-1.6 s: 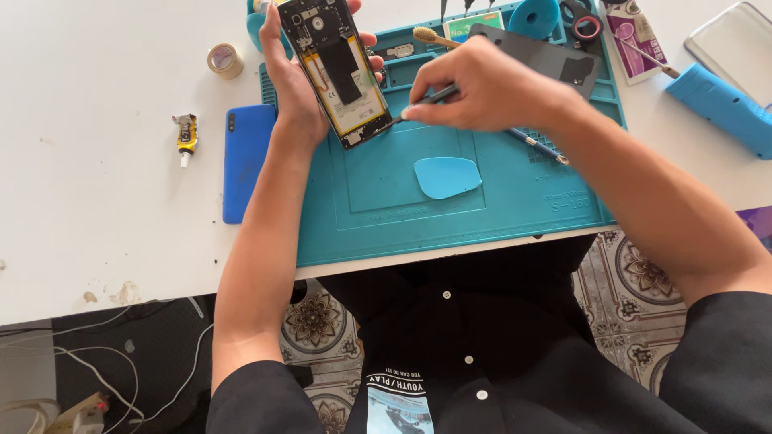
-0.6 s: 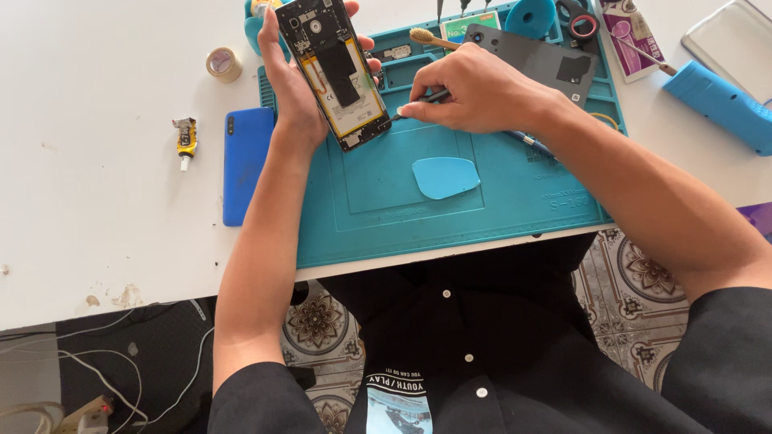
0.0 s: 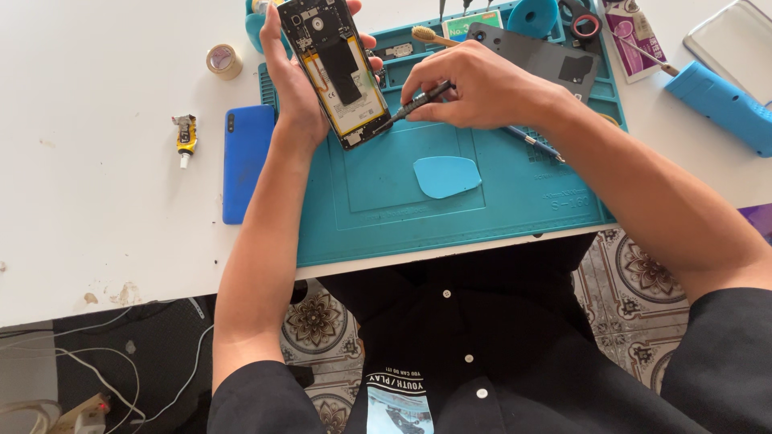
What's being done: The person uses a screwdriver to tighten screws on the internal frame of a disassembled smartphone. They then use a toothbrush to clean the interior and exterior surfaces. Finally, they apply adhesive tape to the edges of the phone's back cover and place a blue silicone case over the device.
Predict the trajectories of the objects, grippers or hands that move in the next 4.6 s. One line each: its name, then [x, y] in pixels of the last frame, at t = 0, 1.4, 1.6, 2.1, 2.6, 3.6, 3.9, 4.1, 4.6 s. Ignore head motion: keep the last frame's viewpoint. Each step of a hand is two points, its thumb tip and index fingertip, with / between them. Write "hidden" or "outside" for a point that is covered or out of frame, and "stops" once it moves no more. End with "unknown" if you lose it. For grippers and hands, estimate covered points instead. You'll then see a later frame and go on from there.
right hand: [418, 121]/[410, 103] [419, 111]/[410, 96] [420, 114]/[411, 99] [419, 114]/[422, 100] [415, 105]/[432, 106] stops

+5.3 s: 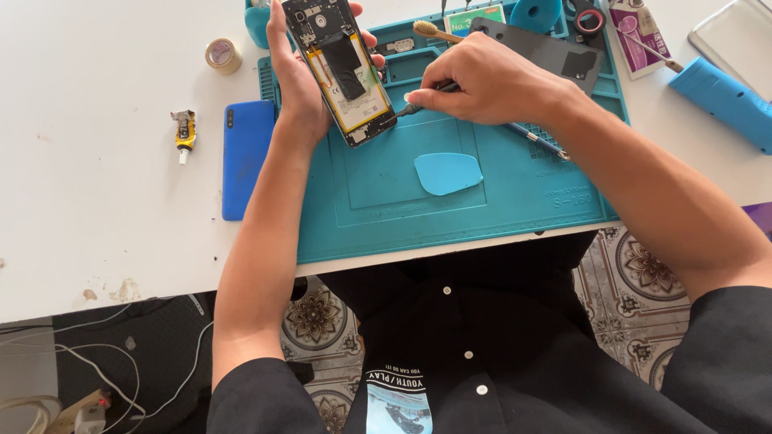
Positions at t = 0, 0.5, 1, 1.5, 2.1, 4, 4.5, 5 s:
opened smartphone body: [340, 68] [340, 68] [340, 69] [339, 69] [343, 70] [345, 78] stops
dark precision screwdriver: [428, 98] [423, 106] [420, 115] [419, 112] [418, 112] [444, 112] stops
left hand: [269, 9]/[353, 11] [269, 6]/[352, 10] [267, 12]/[349, 13] [268, 11]/[348, 15] [270, 8]/[349, 18] [280, 17]/[358, 24] stops
right hand: [416, 102]/[432, 100] [412, 125]/[419, 107] [412, 128]/[427, 111] [416, 132]/[416, 102] [410, 125]/[418, 107] unknown

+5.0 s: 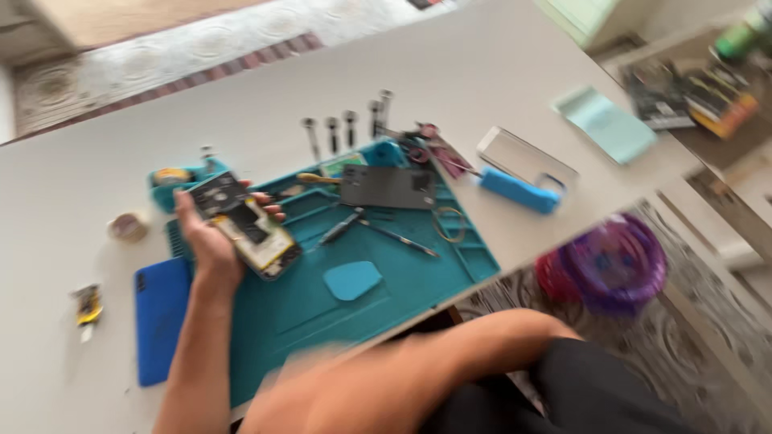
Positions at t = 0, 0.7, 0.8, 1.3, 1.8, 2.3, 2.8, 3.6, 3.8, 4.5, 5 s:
opened smartphone body: [245, 225] [247, 220] [246, 222] [274, 233] [284, 244] [288, 245] [288, 244] [262, 227] stops
bamboo toothbrush: [326, 180] [322, 182] [331, 186] [317, 167] [299, 186] [297, 211] [294, 231] [293, 251] [305, 235] [322, 255] [330, 231]
left hand: [173, 193]/[245, 184] [176, 188]/[254, 170] [174, 190]/[255, 170] [217, 187]/[273, 164] [221, 197]/[297, 183] [224, 199]/[301, 183] [225, 203]/[299, 183] [206, 195]/[259, 158] [196, 192]/[253, 157] [199, 194]/[253, 159] [201, 194]/[250, 161]
right hand: outside [331, 196]/[330, 182] [333, 194]/[332, 186] [315, 177]/[316, 169] [307, 201]/[300, 190] [312, 221]/[287, 215] [310, 242]/[284, 239] [309, 260]/[291, 247] [318, 239]/[300, 231] [332, 256]/[348, 241] [342, 232]/[360, 223]

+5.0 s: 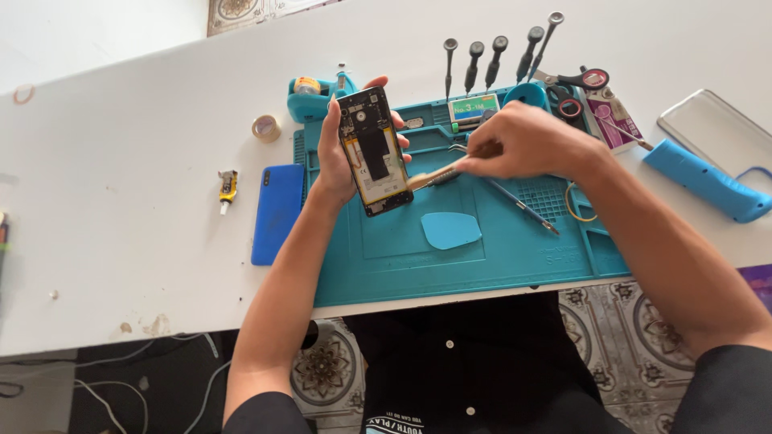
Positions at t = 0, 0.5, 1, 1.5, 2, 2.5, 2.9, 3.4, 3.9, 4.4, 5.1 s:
opened smartphone body: [375, 152] [369, 151] [370, 152] [371, 151] [372, 152] [379, 155] [386, 158] [400, 156] [400, 151] [398, 118] [397, 129]
bamboo toothbrush: [445, 171] [466, 160] [459, 147] [453, 131] [455, 148] [453, 134] [458, 116] [450, 114] [438, 114] [427, 168] [426, 198]
left hand: [331, 102]/[383, 77] [357, 113]/[383, 88] [371, 121]/[387, 94] [356, 111]/[390, 95] [333, 106]/[392, 97] [330, 107]/[408, 99] [343, 111]/[417, 93] [372, 110]/[404, 107] [373, 108]/[394, 115] [365, 106]/[353, 79] [327, 104]/[384, 80]
right hand: [458, 175]/[480, 171] [452, 165]/[474, 161] [446, 157]/[472, 159] [445, 145]/[467, 154] [441, 150]/[472, 157] [439, 138]/[470, 151] [440, 134]/[470, 152] [443, 129]/[473, 153] [442, 132]/[471, 151] [437, 155]/[460, 155] [437, 162]/[434, 140]

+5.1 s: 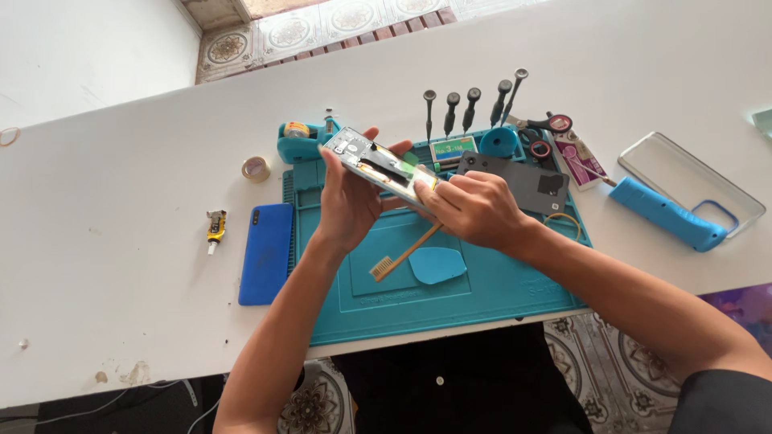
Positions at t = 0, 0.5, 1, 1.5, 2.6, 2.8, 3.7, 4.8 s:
opened smartphone body: [384, 172] [364, 174] [386, 193] [386, 195] [366, 188] [366, 189] [383, 210] [361, 189]
bamboo toothbrush: [415, 246] [414, 256] [409, 203] [410, 201] [400, 252] stops
phone back cover, light blue with gray inside: [519, 183] [519, 183] [519, 183] [519, 183] [501, 182] [498, 182] [415, 196] [361, 188]
left hand: [318, 150]/[370, 128] [293, 152]/[367, 119] [342, 153]/[408, 150] [343, 153]/[409, 157] [318, 146]/[385, 154] [321, 147]/[385, 152] [348, 164]/[413, 159] [304, 162]/[354, 146]
right hand: [422, 202]/[418, 183] [416, 221]/[405, 197] [423, 196]/[432, 192] [433, 182]/[448, 189] [452, 206]/[459, 197] [485, 204]/[482, 156] [430, 172]/[440, 163] [397, 253]/[377, 205]

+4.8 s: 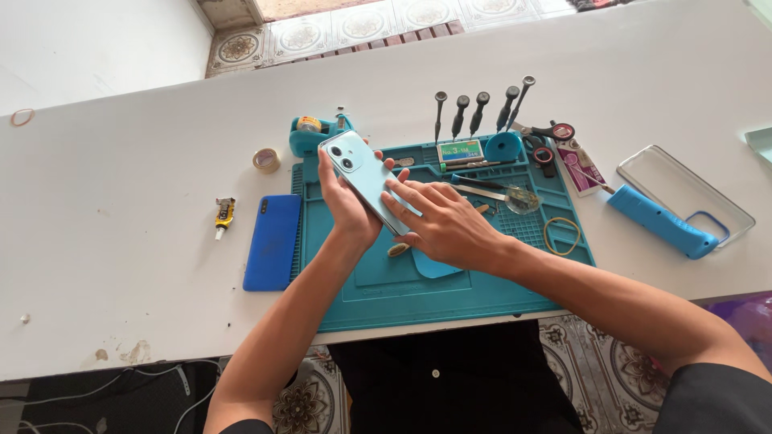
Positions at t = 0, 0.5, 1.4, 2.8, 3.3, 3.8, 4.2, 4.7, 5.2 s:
opened smartphone body: [369, 184] [369, 183] [369, 182] [365, 181] [364, 178] [366, 183] [348, 171] [307, 154] [313, 159]
phone back cover, light blue with gray inside: [370, 182] [368, 181] [369, 179] [365, 180] [364, 178] [366, 182] [344, 171] [300, 154] [306, 159]
left hand: [316, 155]/[365, 144] [356, 151]/[367, 138] [359, 152]/[373, 134] [352, 165]/[370, 133] [362, 174]/[369, 133] [365, 180]/[369, 139] [338, 165]/[342, 129] [291, 141]/[309, 109] [304, 147]/[308, 109]
right hand: [401, 249]/[384, 200] [401, 244]/[383, 198] [404, 250]/[383, 199] [406, 240]/[387, 221] [390, 317]/[368, 287] unknown

